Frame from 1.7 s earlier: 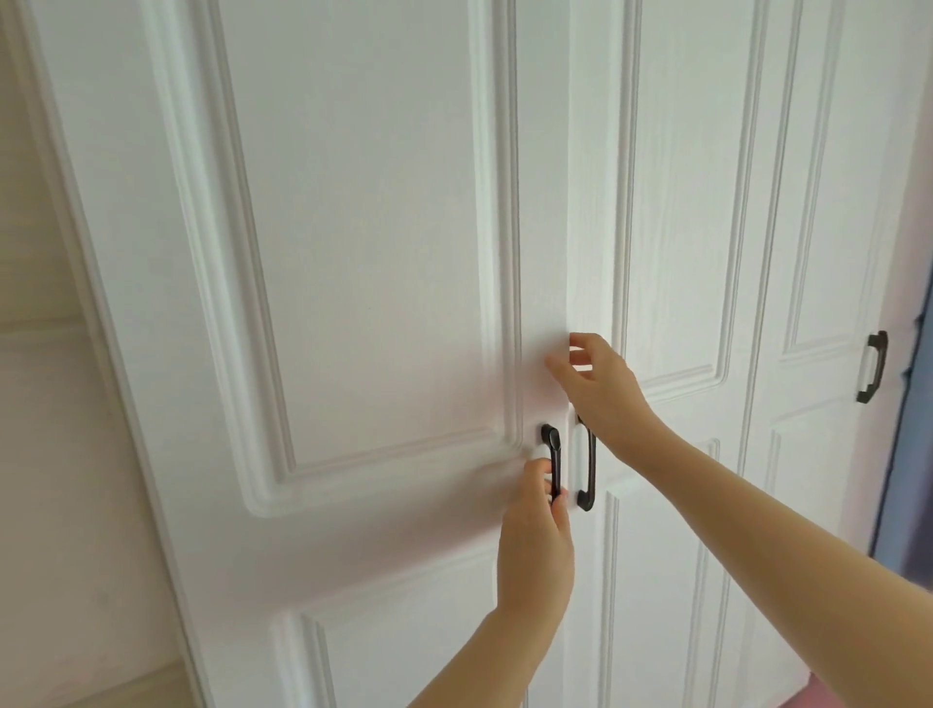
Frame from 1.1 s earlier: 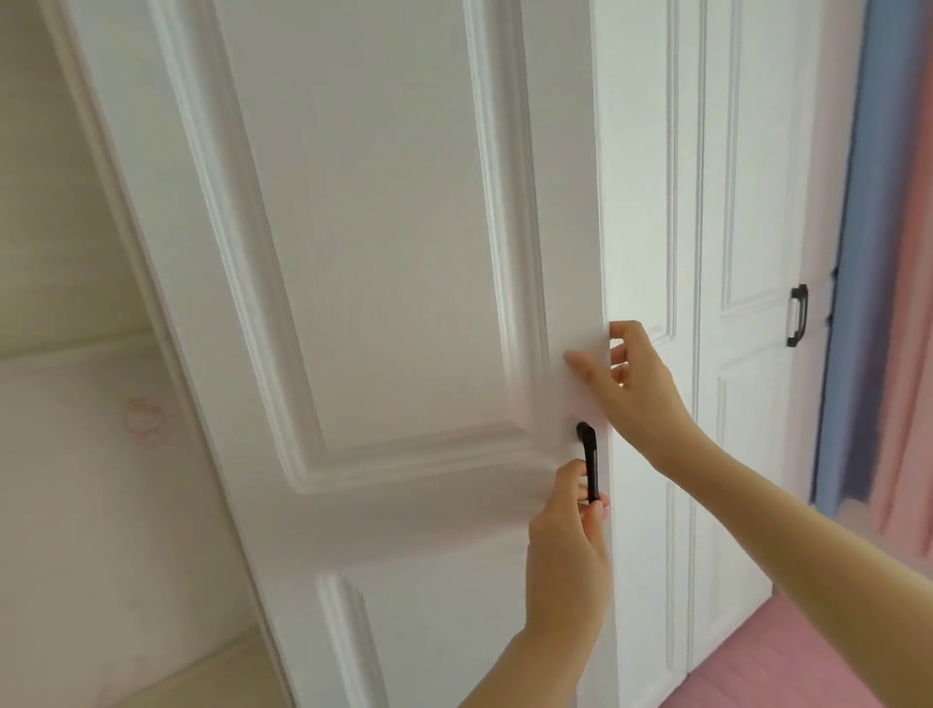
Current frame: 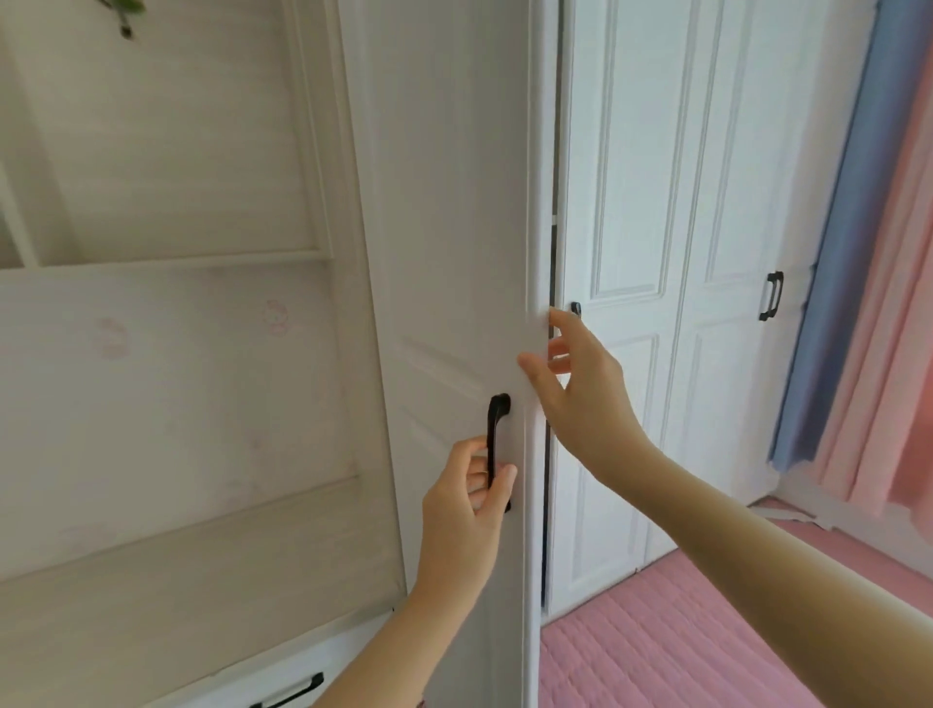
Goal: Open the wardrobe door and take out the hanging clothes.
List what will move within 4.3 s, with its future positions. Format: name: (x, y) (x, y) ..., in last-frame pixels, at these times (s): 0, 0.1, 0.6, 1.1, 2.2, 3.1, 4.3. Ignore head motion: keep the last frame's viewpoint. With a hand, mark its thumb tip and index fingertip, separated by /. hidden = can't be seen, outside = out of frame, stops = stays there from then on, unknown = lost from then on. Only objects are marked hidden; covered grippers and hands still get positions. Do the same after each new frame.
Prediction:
white wardrobe door with black handle: (459, 292) (446, 295) (397, 296) (373, 299) (321, 296) stops
camouflage jacket and white shirt on hangers: hidden hidden (438, 498) (438, 498) (438, 498) (428, 456) (466, 429)
left hand: (514, 468)/(506, 445) (522, 480)/(489, 447) (457, 496)/(411, 452) (426, 505)/(387, 456) (475, 441)/(473, 408) (427, 360)/(420, 356) (449, 329)/(447, 311)
right hand: (524, 350)/(537, 310) (504, 359)/(510, 324) (428, 398)/(423, 340) (399, 407)/(399, 344) (523, 404)/(514, 384) (430, 349)/(439, 333) (473, 326)/(464, 320)

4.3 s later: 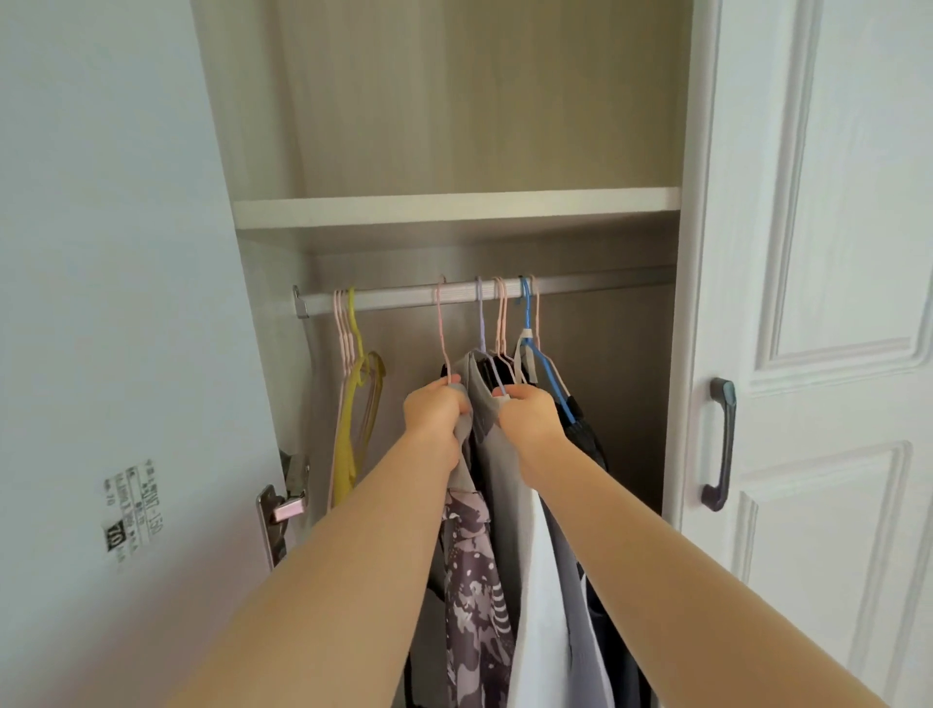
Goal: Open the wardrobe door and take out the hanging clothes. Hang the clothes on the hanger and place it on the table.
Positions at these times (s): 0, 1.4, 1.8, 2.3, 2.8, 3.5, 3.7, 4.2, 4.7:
camouflage jacket and white shirt on hangers: (496, 584) outside hidden hidden hidden hidden hidden hidden hidden
left hand: (460, 412)/(463, 378) (548, 664)/outside unknown
right hand: (506, 409)/(490, 396) outside unknown

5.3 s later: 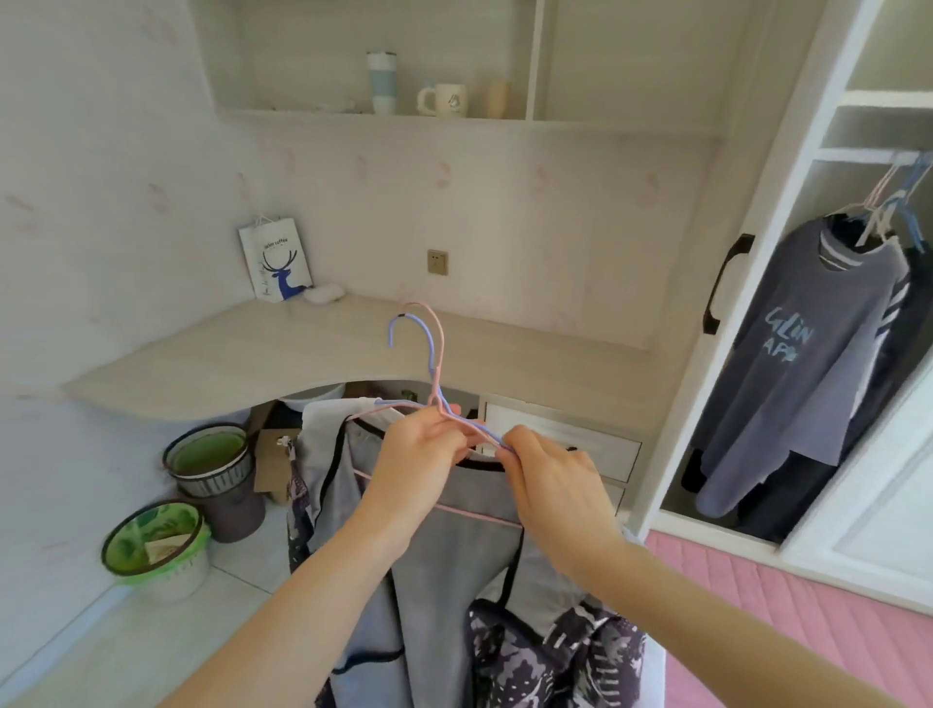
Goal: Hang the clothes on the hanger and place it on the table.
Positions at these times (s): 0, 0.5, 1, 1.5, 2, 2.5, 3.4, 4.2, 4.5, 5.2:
camouflage jacket and white shirt on hangers: (459, 606) (334, 513) (289, 439) (274, 378) (253, 337) (228, 329) (242, 311) (268, 363) (270, 367) (268, 374)
left hand: (468, 430)/(494, 412) (229, 364)/(236, 346) (202, 335)/(208, 347) (196, 277)/(201, 282) (182, 257)/(187, 257) (164, 242)/(169, 245) (187, 228)/(188, 236) (225, 303)/(216, 297) (213, 313)/(212, 313) (241, 315)/(238, 311)
right hand: (503, 445)/(509, 460) (380, 366)/(385, 378) (318, 317)/(322, 330) (307, 274)/(309, 280) (281, 256)/(287, 263) (273, 256)/(273, 251) (274, 232)/(275, 233) (297, 295)/(298, 297) stops

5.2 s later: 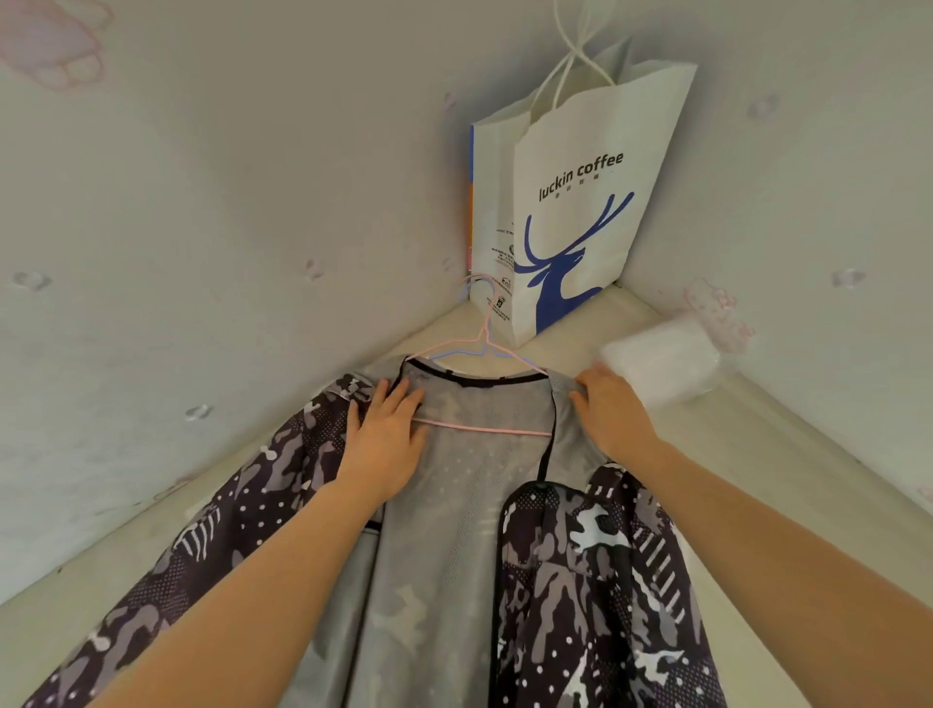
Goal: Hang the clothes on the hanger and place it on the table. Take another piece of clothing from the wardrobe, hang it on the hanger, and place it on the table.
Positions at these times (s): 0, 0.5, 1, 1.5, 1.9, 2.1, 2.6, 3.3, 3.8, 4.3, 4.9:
camouflage jacket and white shirt on hangers: (452, 584) (454, 598) (400, 656) (400, 656) (400, 656) (400, 656) (400, 656) (400, 656) hidden hidden hidden
left hand: (420, 419)/(417, 384) (396, 473)/(401, 418) (385, 631)/(396, 571) outside outside outside unknown
right hand: (575, 389)/(579, 387) (576, 432)/(580, 399) (560, 635)/(568, 575) outside outside unknown

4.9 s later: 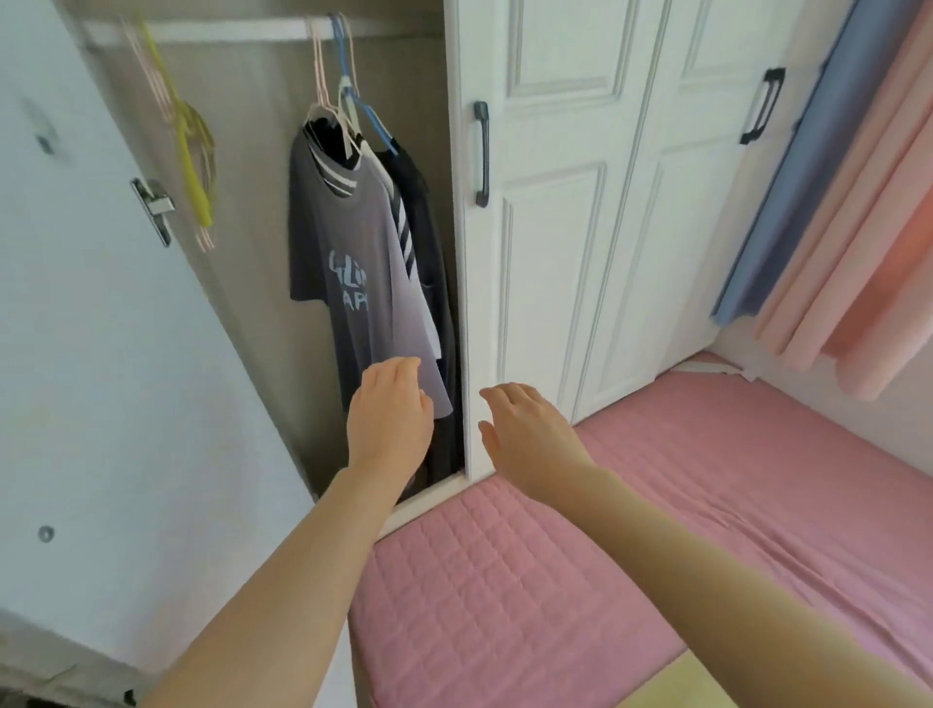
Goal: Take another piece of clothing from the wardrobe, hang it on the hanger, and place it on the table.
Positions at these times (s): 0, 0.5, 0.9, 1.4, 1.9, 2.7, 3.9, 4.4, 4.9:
purple printed T-shirt and striped white shirt on hangers: (372, 292) (372, 292) (372, 292) (378, 284) (354, 290) (358, 290) (410, 657) outside outside
left hand: (425, 387)/(414, 357) (387, 272)/(381, 239) (380, 206)/(378, 173) (353, 184)/(346, 174) (315, 140)/(326, 141) (304, 144)/(304, 139) (316, 383)/(335, 364) outside unknown
right hand: (484, 419)/(484, 398) (428, 234)/(427, 224) (402, 188)/(401, 177) (395, 185)/(394, 165) (361, 152)/(368, 146) (350, 136)/(348, 135) (469, 438)/(436, 443) outside unknown

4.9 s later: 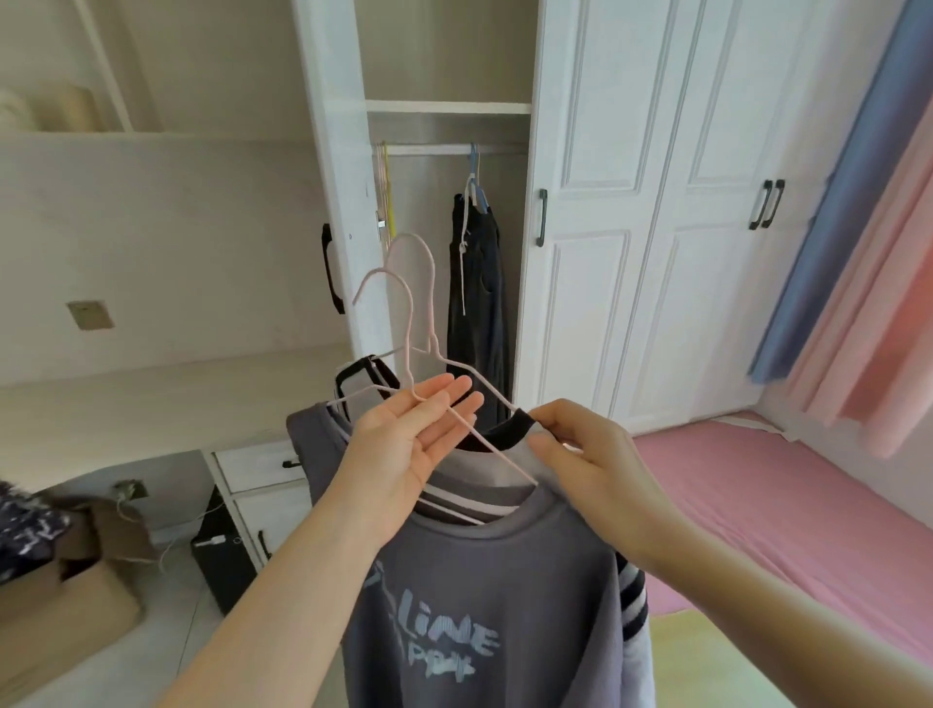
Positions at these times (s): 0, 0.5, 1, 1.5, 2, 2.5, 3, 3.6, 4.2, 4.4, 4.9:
purple printed T-shirt and striped white shirt on hangers: (474, 613) (371, 679) outside outside outside outside outside outside outside outside outside
left hand: (445, 396)/(456, 376) (318, 436)/(329, 420) (88, 503)/(90, 501) outside outside outside outside outside outside outside outside
right hand: (535, 429)/(514, 432) (419, 492)/(401, 503) (140, 538)/(141, 550) outside outside outside outside outside outside outside outside

